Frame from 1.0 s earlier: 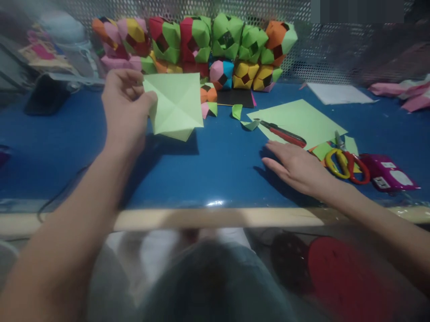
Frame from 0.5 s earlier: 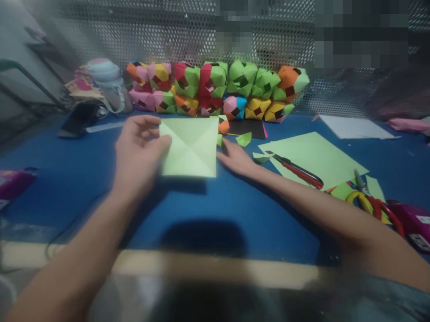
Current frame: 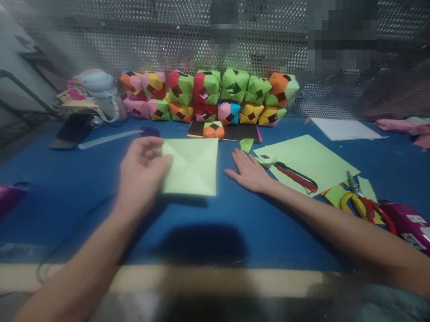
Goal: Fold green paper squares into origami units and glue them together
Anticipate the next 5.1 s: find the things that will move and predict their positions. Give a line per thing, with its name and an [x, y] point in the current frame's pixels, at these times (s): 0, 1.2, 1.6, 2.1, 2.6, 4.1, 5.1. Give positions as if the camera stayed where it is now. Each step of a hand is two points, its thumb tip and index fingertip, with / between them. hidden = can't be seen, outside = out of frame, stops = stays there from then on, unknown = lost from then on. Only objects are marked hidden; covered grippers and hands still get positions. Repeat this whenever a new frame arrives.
creased light green paper square: [190, 166] [240, 235] [235, 236] [235, 234] [233, 223] [214, 196] [219, 189]
pale green folded origami unit: [267, 161] [267, 161] [267, 161] [267, 161] [267, 161] [240, 155] [241, 156]
left hand: [173, 158]/[163, 144] [224, 213]/[225, 205] [217, 210]/[221, 201] [216, 207]/[220, 201] [213, 204]/[215, 194] [203, 183]/[197, 166] [208, 189]/[205, 170]
right hand: [224, 171]/[232, 154] [221, 216]/[207, 190] [220, 177]/[227, 158] [251, 169]/[241, 165] [245, 163]/[244, 167] [243, 147]/[240, 140] [232, 181]/[226, 173]

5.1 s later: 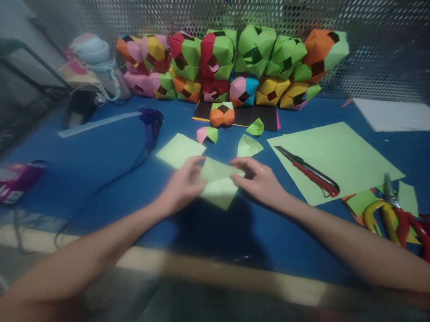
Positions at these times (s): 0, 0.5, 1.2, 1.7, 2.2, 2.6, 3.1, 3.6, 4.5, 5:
creased light green paper square: [219, 182] [210, 179] [206, 173] [208, 175] [207, 176] [210, 178] [216, 183] stops
left hand: [207, 182]/[207, 160] [204, 171]/[204, 167] [202, 170]/[202, 161] [205, 172]/[204, 162] [204, 171]/[203, 164] [208, 173]/[207, 164] [212, 179]/[211, 170] stops
right hand: [234, 175]/[229, 166] [258, 167]/[259, 177] [245, 173]/[246, 178] [237, 166]/[234, 169] [235, 168]/[234, 171] [236, 169]/[240, 182] [232, 175]/[236, 178] [233, 176]/[236, 179] [233, 177]/[236, 180] [229, 181]/[233, 182]

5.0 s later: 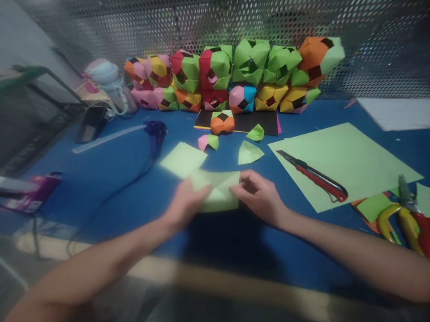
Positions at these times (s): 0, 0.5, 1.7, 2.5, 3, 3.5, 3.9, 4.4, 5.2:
creased light green paper square: [216, 191] [219, 188] [224, 204] [223, 189] [222, 185] [225, 202] [225, 205] [221, 188] [222, 192]
left hand: [214, 186]/[212, 178] [207, 186]/[205, 178] [212, 194]/[223, 189] [210, 183]/[209, 166] [213, 188]/[213, 169] [210, 195]/[216, 196] [213, 196]/[216, 203] [210, 185]/[210, 185] [212, 182]/[216, 174]
right hand: [231, 188]/[235, 189] [236, 185]/[243, 189] [231, 194]/[217, 193] [235, 185]/[232, 179] [233, 185]/[234, 172] [236, 190]/[223, 182] [236, 194]/[221, 195] [235, 184]/[231, 169] [238, 179]/[236, 175]

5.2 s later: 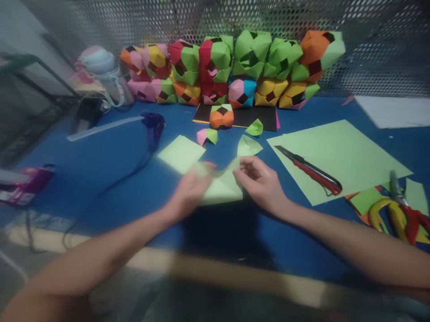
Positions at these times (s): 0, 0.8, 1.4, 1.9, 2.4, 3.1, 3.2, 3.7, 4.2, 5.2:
creased light green paper square: [220, 185] [223, 194] [221, 197] [223, 196] [222, 200] [221, 204] [218, 203] [221, 195] [224, 194] [216, 196]
left hand: [210, 175]/[215, 167] [222, 183]/[224, 187] [223, 181]/[220, 184] [219, 186]/[219, 191] [217, 190]/[223, 191] [226, 194]/[223, 193] [225, 194]/[222, 192] [217, 189]/[222, 187] [219, 190]/[224, 180] [216, 185]/[213, 190]
right hand: [236, 172]/[235, 168] [230, 183]/[221, 185] [229, 182]/[225, 184] [228, 183]/[226, 185] [231, 185]/[223, 191] [232, 194]/[222, 197] [230, 197]/[220, 197] [227, 185]/[227, 190] [228, 183]/[227, 189] [227, 191]/[224, 189]

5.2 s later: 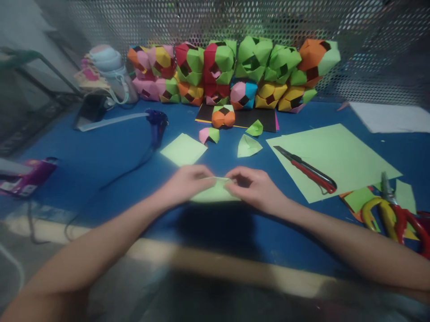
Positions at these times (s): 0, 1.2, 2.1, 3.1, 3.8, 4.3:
creased light green paper square: [217, 191] [217, 194] [218, 188] [223, 191] [222, 182] [223, 192]
left hand: [217, 180]/[214, 185] [218, 183]/[218, 188] [212, 183]/[206, 183] [214, 184]/[208, 184] [212, 181]/[205, 182] [217, 187]/[209, 185]
right hand: [227, 185]/[225, 184] [227, 182]/[224, 185] [226, 181]/[227, 175] [229, 182]/[228, 185] [230, 176]/[229, 178] [227, 179]/[231, 186]

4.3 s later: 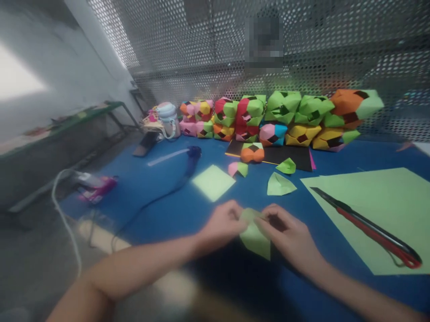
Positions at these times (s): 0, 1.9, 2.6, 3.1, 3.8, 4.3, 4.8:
creased light green paper square: [255, 233] [253, 248] [250, 236] [249, 233] [252, 231] [252, 222] [248, 207]
left hand: [248, 225]/[239, 221] [247, 237]/[240, 229] [248, 229]/[244, 222] [247, 216]/[250, 217] [245, 217]/[243, 217] [242, 212]/[240, 211] [236, 209]/[226, 211]
right hand: [259, 218]/[264, 227] [249, 231]/[250, 233] [249, 222]/[248, 227] [249, 222]/[249, 228] [254, 219]/[252, 223] [260, 217]/[255, 222] [257, 214]/[254, 211]

